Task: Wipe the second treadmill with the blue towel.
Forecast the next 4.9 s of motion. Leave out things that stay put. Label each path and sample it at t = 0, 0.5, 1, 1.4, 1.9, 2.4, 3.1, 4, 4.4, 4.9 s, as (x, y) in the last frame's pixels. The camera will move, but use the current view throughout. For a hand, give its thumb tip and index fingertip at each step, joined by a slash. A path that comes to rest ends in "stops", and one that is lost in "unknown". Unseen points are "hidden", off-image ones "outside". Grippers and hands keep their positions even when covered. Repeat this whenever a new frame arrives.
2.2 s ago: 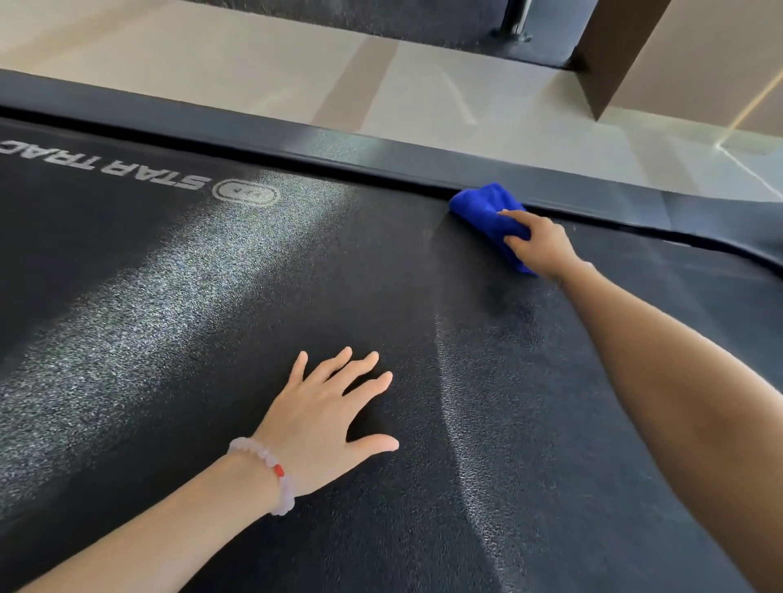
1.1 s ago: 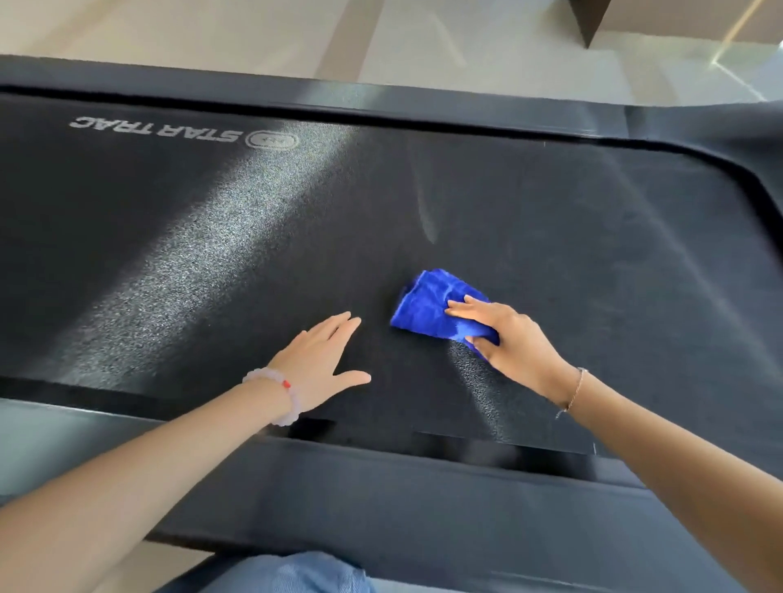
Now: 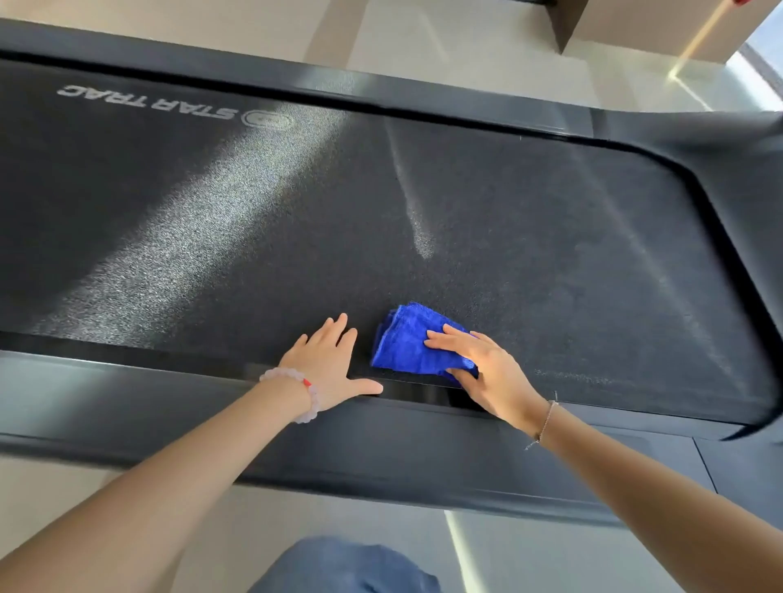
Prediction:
blue towel: (417, 341) (419, 339) (415, 339) (419, 348) (479, 353) (468, 340) (448, 193) (484, 129) (498, 147) (512, 251)
left hand: (381, 381)/(353, 322) (381, 388)/(353, 320) (379, 387)/(352, 319) (387, 391)/(352, 335) (465, 404)/(414, 352) (469, 376)/(410, 331) (476, 280)/(435, 248) (491, 254)/(460, 228) (481, 265)/(457, 233) (505, 332)/(463, 296)
right hand: (451, 367)/(427, 341) (453, 368)/(426, 341) (450, 365)/(426, 339) (456, 364)/(429, 343) (514, 368)/(488, 349) (507, 353)/(483, 335) (474, 204)/(455, 187) (499, 142)/(490, 125) (516, 161)/(503, 144) (541, 270)/(519, 248)

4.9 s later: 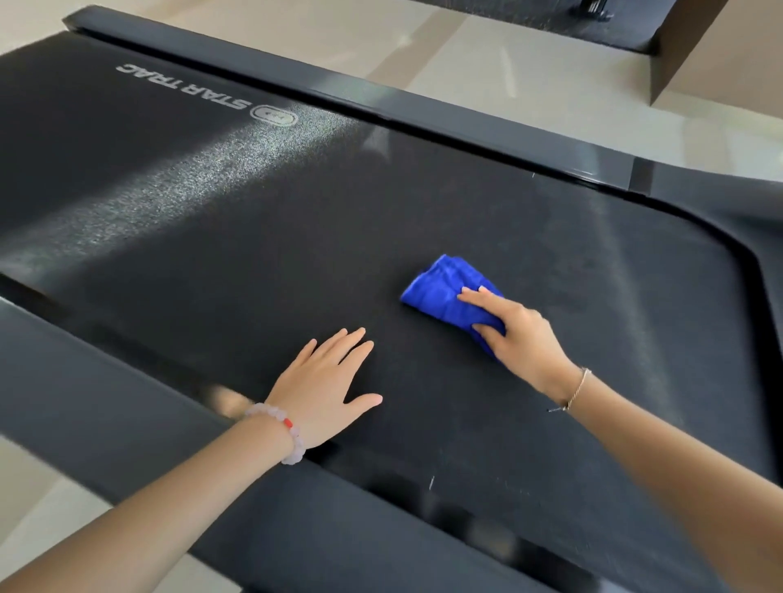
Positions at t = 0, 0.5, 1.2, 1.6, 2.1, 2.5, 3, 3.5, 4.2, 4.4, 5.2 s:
blue towel: (450, 293) (404, 428) (436, 446) (503, 427) (517, 332) (534, 254) (561, 190) (622, 203) (577, 315) (565, 356) (579, 483)
left hand: (388, 384)/(373, 330) (331, 416)/(343, 379) (353, 430)/(357, 384) (379, 443)/(380, 400) (426, 407)/(427, 373) (475, 361)/(473, 321) (487, 329)/(481, 306) (498, 334)/(488, 314) (496, 385)/(493, 345) (482, 411)/(483, 364) (470, 413)/(485, 376)
right hand: (482, 325)/(460, 292) (451, 470)/(418, 432) (479, 490)/(455, 448) (511, 484)/(519, 434) (531, 362)/(534, 332) (544, 271)/(548, 250) (571, 201)/(576, 188) (629, 219)/(637, 208) (587, 344)/(587, 318) (580, 393)/(577, 364) (606, 543)/(599, 493)

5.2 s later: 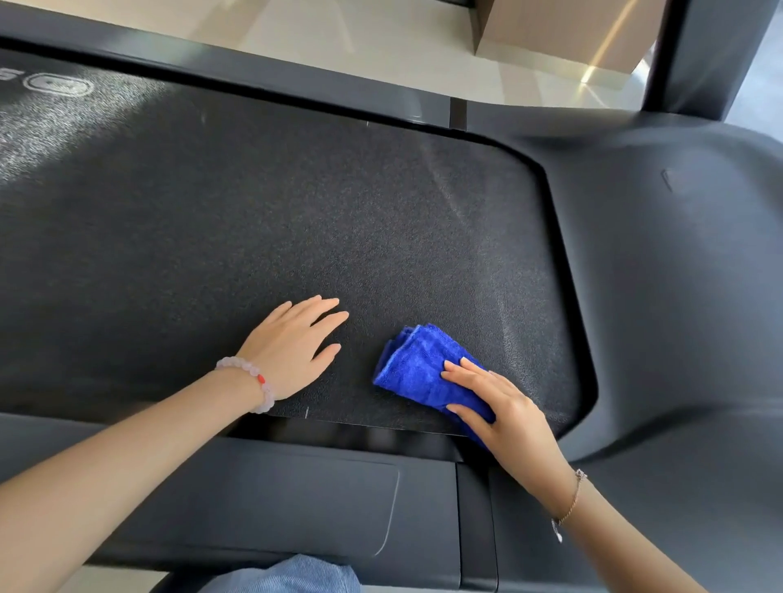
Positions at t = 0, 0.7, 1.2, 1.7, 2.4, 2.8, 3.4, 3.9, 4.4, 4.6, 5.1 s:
blue towel: (427, 369) (497, 241) (496, 170) (498, 160) (444, 258) (400, 336) (363, 386) (333, 451) (108, 464) outside outside
left hand: (336, 343)/(345, 309) (367, 331)/(366, 313) (397, 299)/(397, 283) (375, 300)/(369, 293) (284, 377)/(293, 332) (163, 467)/(168, 399) (59, 488)/(85, 392) (89, 465)/(85, 397) outside outside outside
right hand: (449, 405)/(444, 372) (505, 263)/(510, 243) (503, 184)/(511, 171) (504, 175)/(511, 164) (455, 286)/(457, 262) (418, 374)/(411, 341) (380, 419)/(372, 390) (337, 465)/(344, 437) (118, 507)/(128, 454) outside outside

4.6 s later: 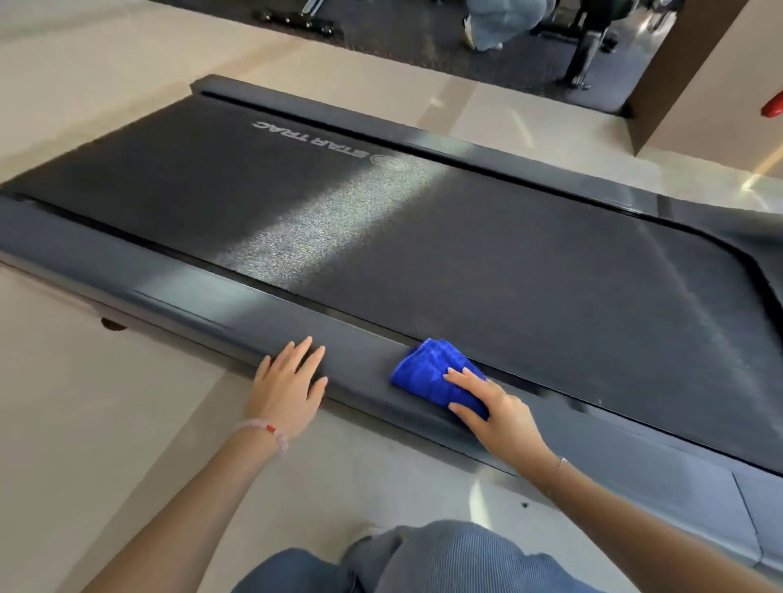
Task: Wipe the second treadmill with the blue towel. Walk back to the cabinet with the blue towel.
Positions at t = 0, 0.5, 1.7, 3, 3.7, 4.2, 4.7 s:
blue towel: (438, 375) (304, 322) (108, 252) (0, 220) outside outside outside
left hand: (322, 374)/(319, 351) (215, 369)/(212, 347) (45, 302)/(40, 285) outside outside outside outside
right hand: (452, 403)/(446, 370) (320, 343)/(308, 319) (129, 263)/(116, 247) (21, 238)/(5, 218) outside outside outside

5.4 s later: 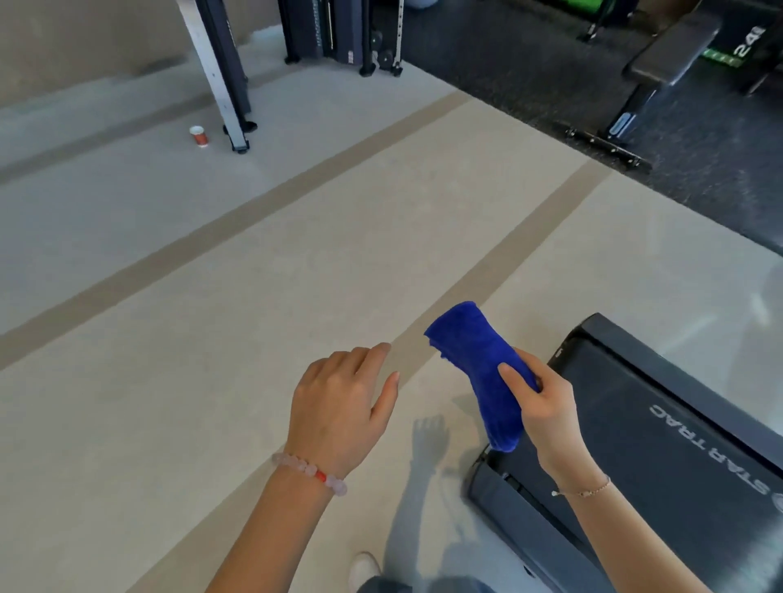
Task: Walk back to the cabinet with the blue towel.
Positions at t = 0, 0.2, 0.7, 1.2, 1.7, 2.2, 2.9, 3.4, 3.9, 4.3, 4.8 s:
blue towel: (485, 367) (525, 362) (668, 281) (720, 250) (673, 204) (646, 196) (654, 286) (253, 428) outside outside hidden
left hand: (390, 372)/(384, 357) (443, 339)/(434, 330) (609, 197)/(591, 201) (674, 154)/(662, 165) (619, 123)/(625, 131) (608, 108)/(611, 128) (668, 193)/(692, 227) (378, 331)/(421, 397) outside outside unknown
right hand: (505, 365)/(498, 350) (549, 360)/(544, 342) (686, 289)/(694, 269) (739, 261)/(745, 242) (691, 217)/(705, 199) (663, 209)/(680, 187) (647, 314)/(683, 282) (213, 459)/(218, 452) outside outside unknown

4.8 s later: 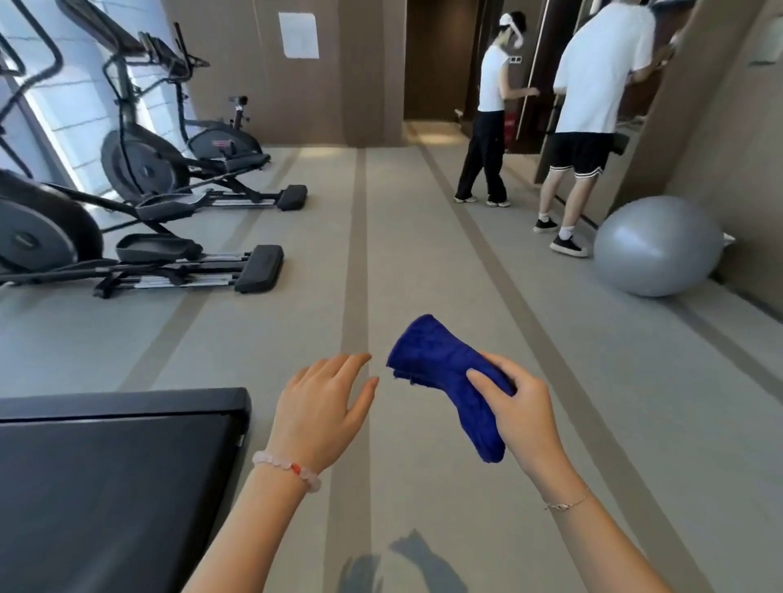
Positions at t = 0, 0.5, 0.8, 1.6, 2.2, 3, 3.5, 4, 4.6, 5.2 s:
blue towel: (453, 375) (465, 266) (475, 216) (441, 174) (398, 145) (405, 126) (399, 121) (400, 116) (427, 106) (451, 108)
left hand: (375, 375)/(369, 361) (408, 262)/(402, 260) (432, 208)/(426, 209) (402, 167)/(397, 170) (371, 144)/(369, 147) (383, 123)/(382, 126) (381, 115)/(382, 118) (385, 110)/(387, 113) (416, 102)/(418, 105) (443, 103)/(446, 106)
right hand: (472, 369)/(467, 353) (478, 264)/(475, 252) (486, 215)/(484, 204) (449, 173)/(447, 166) (405, 144)/(403, 138) (410, 124)/(411, 121) (403, 119)/(404, 115) (403, 114)/(404, 111) (430, 105)/(431, 102) (453, 106)/(455, 104)

